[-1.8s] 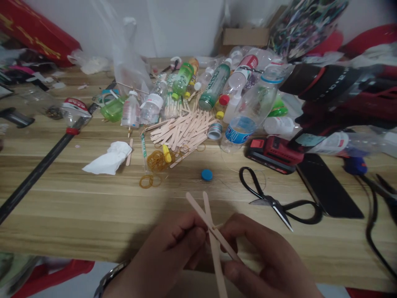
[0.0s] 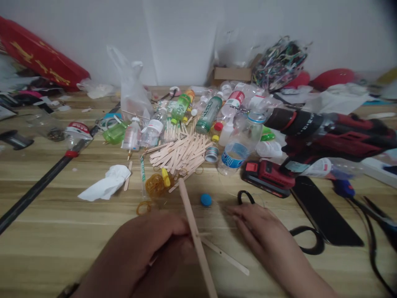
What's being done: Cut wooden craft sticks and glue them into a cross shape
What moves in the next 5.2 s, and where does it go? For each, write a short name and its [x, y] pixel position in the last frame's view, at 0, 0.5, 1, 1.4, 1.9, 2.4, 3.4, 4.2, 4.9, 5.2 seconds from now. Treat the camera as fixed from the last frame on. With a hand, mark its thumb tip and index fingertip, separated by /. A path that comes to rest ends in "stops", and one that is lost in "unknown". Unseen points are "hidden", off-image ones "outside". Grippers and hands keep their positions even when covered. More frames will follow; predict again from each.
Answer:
wooden craft stick mounted on a thin skewer: [197, 237] [203, 212] [203, 215] [204, 216] [201, 214] [190, 238] [209, 227] [224, 232] stops
clear uncapped water bottle with blue label: [241, 145] [241, 143] [216, 140] [216, 144] stops
glue bottle with yellow-green label: hidden hidden [232, 149] [232, 149] [233, 151] [252, 221] [280, 257] [296, 251] stops
left hand: [184, 239]/[195, 245] [196, 213]/[200, 214] [193, 217]/[199, 217] [192, 216]/[200, 220] [182, 213]/[199, 215] [183, 237]/[187, 255] [197, 223]/[206, 234] [209, 230]/[222, 235] [207, 228]/[222, 235] [209, 232]/[222, 233]
right hand: [237, 218]/[227, 215] [230, 165]/[241, 148] [204, 163]/[213, 150] [233, 161]/[235, 151] [229, 147]/[233, 144] [246, 199]/[244, 182] [268, 241]/[260, 231] [287, 254]/[286, 245] [287, 254]/[285, 247] [285, 254]/[281, 244]

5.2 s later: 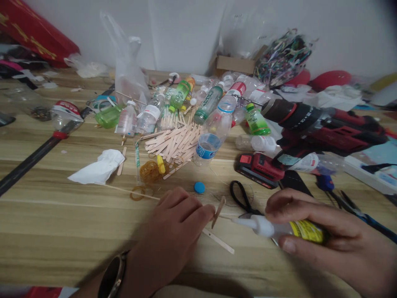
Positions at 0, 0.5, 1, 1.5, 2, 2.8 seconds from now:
wooden craft stick mounted on a thin skewer: [218, 214] [219, 219] [220, 220] [220, 219] [220, 222] [216, 214]
glue bottle with yellow-green label: [284, 229] [285, 239] [286, 241] [285, 241] [283, 241] [295, 240]
left hand: [203, 214]/[215, 215] [209, 217]/[218, 224] [212, 219]/[218, 228] [210, 218]/[219, 225] [218, 227]/[219, 225] [209, 215]/[215, 222]
right hand: [271, 234]/[268, 225] [283, 246]/[276, 235] [279, 243]/[277, 242] [286, 246]/[280, 243] [286, 253]/[277, 245] [293, 252]/[281, 219]

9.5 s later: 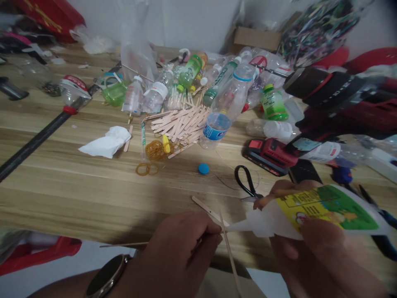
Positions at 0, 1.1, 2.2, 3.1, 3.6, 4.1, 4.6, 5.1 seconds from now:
glue bottle with yellow-green label: [310, 214] [331, 249] hidden hidden hidden [316, 220] [322, 226] [328, 231]
left hand: [212, 236]/[216, 247] [215, 236]/[215, 259] [217, 235]/[215, 266] [218, 234]/[222, 265] [218, 235]/[214, 264] [218, 232]/[216, 265] [218, 230]/[218, 264] [217, 229]/[213, 263]
right hand: [303, 211]/[289, 203] [281, 235]/[303, 215] unknown

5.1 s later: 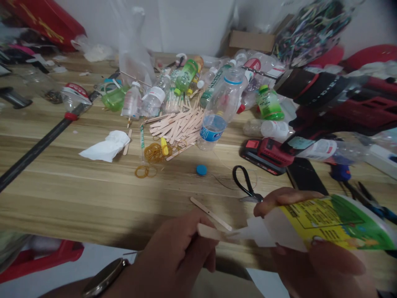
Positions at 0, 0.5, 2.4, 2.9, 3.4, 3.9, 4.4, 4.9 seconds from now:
left hand: [212, 228]/[209, 262] [211, 232]/[215, 251] [195, 239]/[213, 240] [202, 238]/[209, 248] [212, 233]/[214, 255] [214, 230]/[211, 263] [215, 227]/[212, 266] [210, 227]/[208, 252]
right hand: [325, 235]/[287, 202] [329, 242]/[290, 208] [314, 243]/[293, 210] [322, 254]/[304, 218] [302, 251]/[298, 211] [321, 223]/[289, 200] [333, 259]/[297, 213] [286, 244]/[298, 211]

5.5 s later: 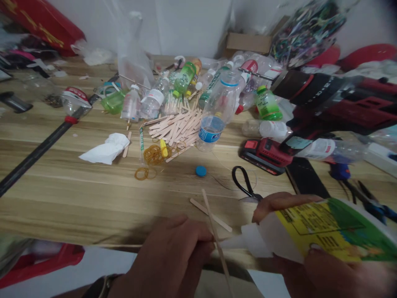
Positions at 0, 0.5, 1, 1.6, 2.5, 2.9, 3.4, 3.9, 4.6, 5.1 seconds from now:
wooden craft stick mounted on a thin skewer: [216, 240] [217, 240] [215, 241] [213, 242] [177, 232] [175, 234] [186, 238] [188, 236] [194, 238] [198, 242]
wooden craft stick with a center hole: [210, 214] [210, 214] [210, 214] [210, 214] [210, 214] [210, 214] [210, 211] [215, 206] [205, 218] [200, 230]
glue bottle with yellow-green label: hidden hidden hidden [283, 199] [231, 146] [227, 149] stops
right hand: [309, 248]/[281, 212] [313, 253]/[287, 211] [343, 246]/[293, 206] [295, 199]/[289, 187] [222, 151]/[227, 148] [232, 175]/[235, 168] [216, 215]/[214, 216] [217, 206]/[220, 226] [209, 215]/[215, 239] [201, 224]/[205, 245]

